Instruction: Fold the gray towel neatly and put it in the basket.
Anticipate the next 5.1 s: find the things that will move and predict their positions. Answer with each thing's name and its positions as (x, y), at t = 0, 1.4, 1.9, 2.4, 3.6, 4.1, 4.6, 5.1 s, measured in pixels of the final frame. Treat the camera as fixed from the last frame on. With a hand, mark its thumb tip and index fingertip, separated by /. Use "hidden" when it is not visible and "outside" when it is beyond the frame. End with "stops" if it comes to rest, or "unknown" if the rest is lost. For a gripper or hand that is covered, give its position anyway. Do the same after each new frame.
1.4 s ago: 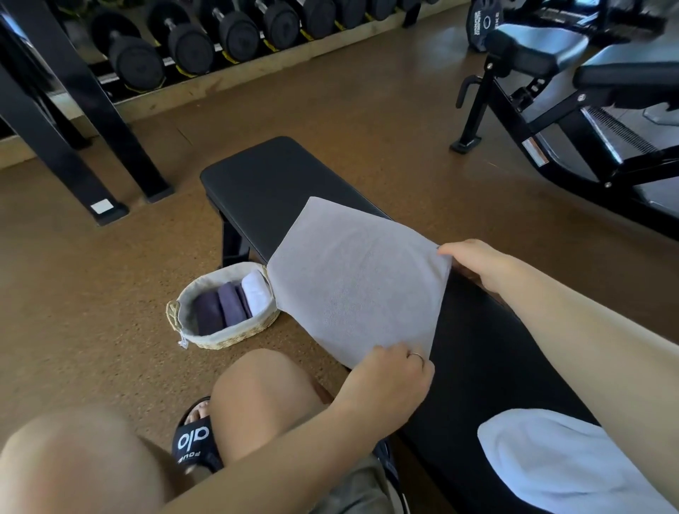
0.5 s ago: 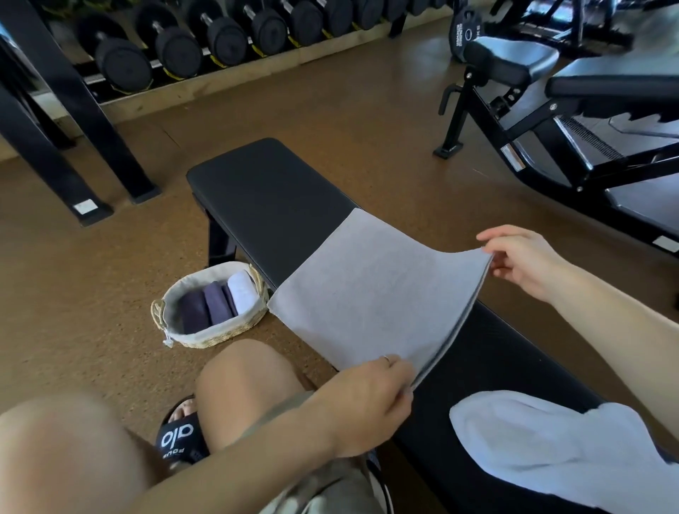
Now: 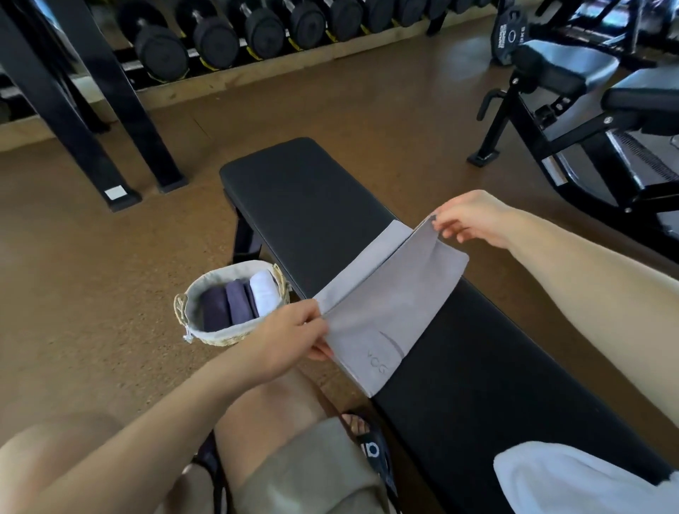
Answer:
gray towel: (393, 302) (367, 296) (366, 295) (364, 297) (382, 293) (385, 301) (385, 299) (393, 295)
left hand: (323, 324)/(317, 333) (303, 325)/(298, 325) (295, 318)/(298, 314) (290, 312)/(304, 309) (366, 350)/(336, 335) (351, 375)/(342, 356) (364, 364)/(355, 354) (417, 382)/(402, 329)
right hand: (439, 225)/(433, 223) (401, 218)/(404, 223) (399, 217)/(402, 218) (372, 265)/(371, 264) (449, 250)/(448, 238) (445, 242)/(443, 244) (447, 236)/(449, 229) (435, 282)/(437, 257)

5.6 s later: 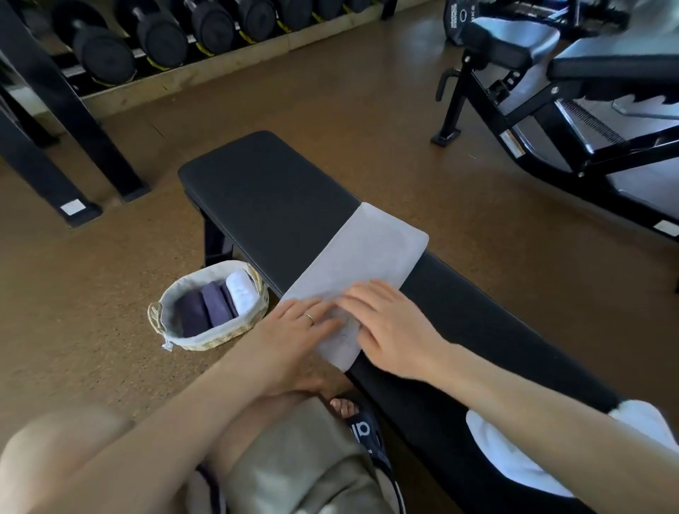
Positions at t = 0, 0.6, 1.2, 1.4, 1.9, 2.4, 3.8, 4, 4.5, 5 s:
gray towel: (359, 271) (353, 275) (354, 282) (353, 296) (357, 297) (358, 294) (363, 293) (363, 287) (365, 275) (364, 275)
left hand: (327, 377)/(340, 320) (296, 329)/(317, 314) (298, 332)/(305, 327) (291, 338)/(303, 338) (323, 336)/(312, 334) (327, 312)/(304, 335) (315, 350)/(337, 329) (323, 329)/(335, 319) (334, 278)/(340, 279) (335, 282)/(332, 281)
right hand: (363, 327)/(345, 301) (348, 377)/(334, 332) (365, 347)/(361, 338) (383, 362)/(379, 348) (394, 341)/(396, 356) (402, 333)/(402, 353) (395, 365)/(387, 340) (401, 344)/(396, 326) (399, 295)/(403, 300) (399, 298)/(407, 295)

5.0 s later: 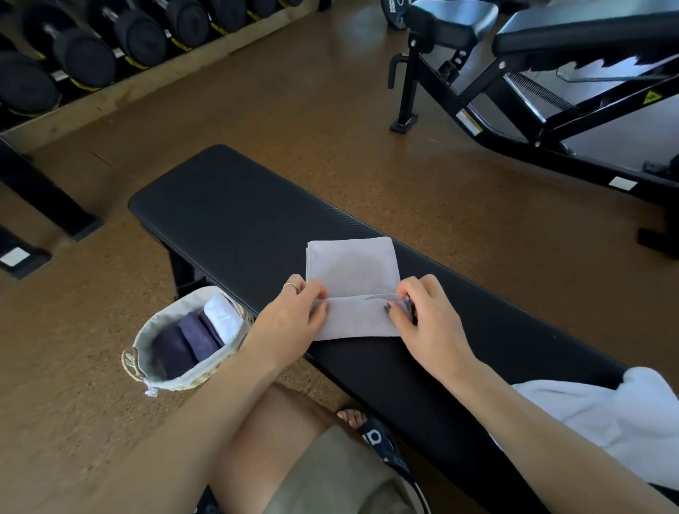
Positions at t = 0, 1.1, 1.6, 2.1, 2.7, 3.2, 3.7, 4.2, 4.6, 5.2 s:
gray towel: (353, 291) (349, 314) (349, 308) (349, 303) (335, 307) (306, 316) (179, 319) (165, 320) (200, 317) (209, 317)
left hand: (323, 300)/(319, 299) (315, 337)/(331, 320) (313, 310)/(319, 301) (328, 329)/(333, 314) (307, 308)/(299, 310) (292, 311)/(283, 323) (190, 297)/(199, 310) (171, 304)/(171, 313) (203, 306)/(196, 315) (216, 314)/(200, 321)
right hand: (392, 305)/(400, 301) (396, 308)/(395, 304) (384, 292)/(398, 306) (373, 316)/(372, 298) (361, 301)/(363, 299) (327, 312)/(355, 319) (203, 328)/(211, 342) (175, 328)/(179, 325) (205, 318)/(210, 300) (211, 324)/(212, 298)

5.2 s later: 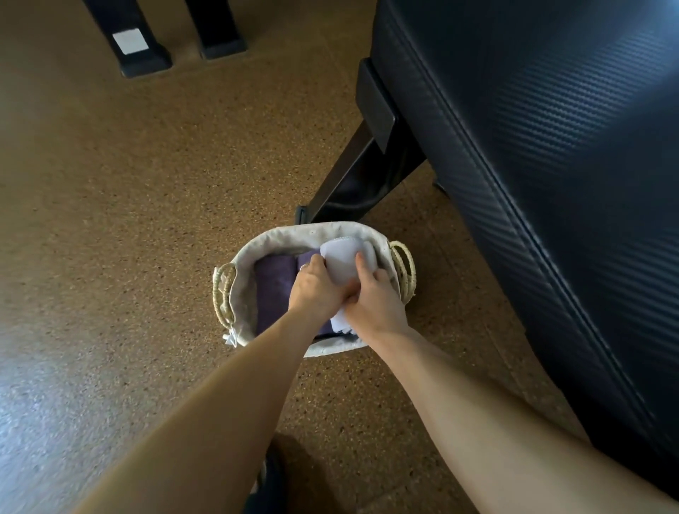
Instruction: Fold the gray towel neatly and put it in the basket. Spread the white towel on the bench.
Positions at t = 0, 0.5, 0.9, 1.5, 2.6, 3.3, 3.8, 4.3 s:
gray towel: (345, 276) (346, 282) (389, 341) stops
left hand: (359, 278)/(326, 270) (345, 267)/(319, 238) outside/(660, 291) unknown
right hand: (347, 291)/(361, 248) (357, 286)/(369, 243) outside unknown

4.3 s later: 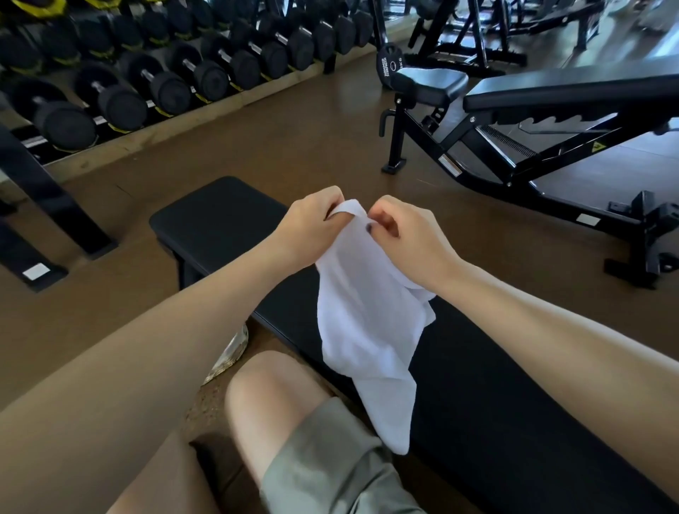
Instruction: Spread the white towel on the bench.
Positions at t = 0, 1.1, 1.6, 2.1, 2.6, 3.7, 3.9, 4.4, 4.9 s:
white towel: (373, 316) (437, 228) (373, 308) (372, 342) (360, 327) (341, 305) (339, 301) (344, 307) (342, 312)
left hand: (349, 206)/(333, 221) (277, 165)/(300, 140) (224, 296)/(243, 276) (226, 290)/(223, 282) (209, 270)/(206, 267) (425, 415)/(426, 376) (423, 406)/(422, 372) (428, 424)/(424, 408) (428, 461)/(425, 455)
right hand: (373, 224)/(372, 228) (469, 190)/(470, 208) (347, 383)/(354, 384) (318, 227)/(318, 223) (307, 204)/(303, 204) (415, 278)/(411, 270) (429, 286)/(426, 271) (475, 296)/(476, 301) (485, 307)/(482, 294)

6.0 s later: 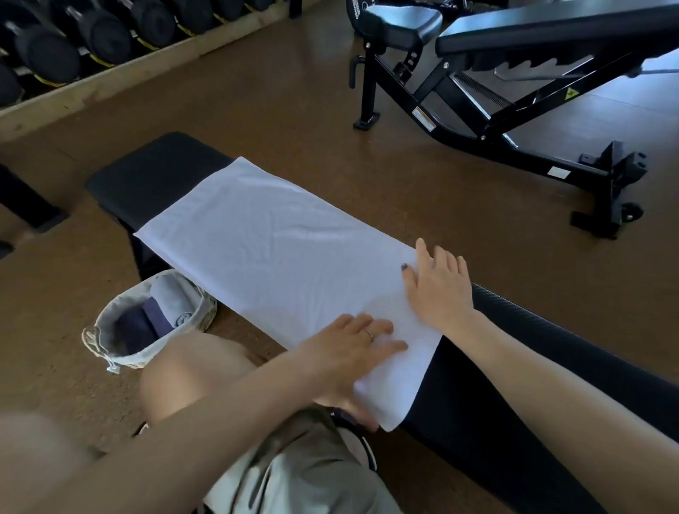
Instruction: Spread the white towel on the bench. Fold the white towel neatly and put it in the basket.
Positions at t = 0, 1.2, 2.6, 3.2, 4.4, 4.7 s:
white towel: (297, 273) (297, 273) (297, 273) (289, 270) (314, 273) (360, 292)
left hand: (376, 417)/(401, 336) (276, 188)/(289, 185) (140, 209)/(130, 196) (122, 216)/(146, 232) (151, 181)/(152, 202) (294, 270)/(280, 286)
right hand: (409, 263)/(423, 243) (309, 202)/(321, 218) (232, 181)/(237, 166) (229, 152)/(245, 164) (296, 107)/(291, 109) (400, 172)/(396, 168)

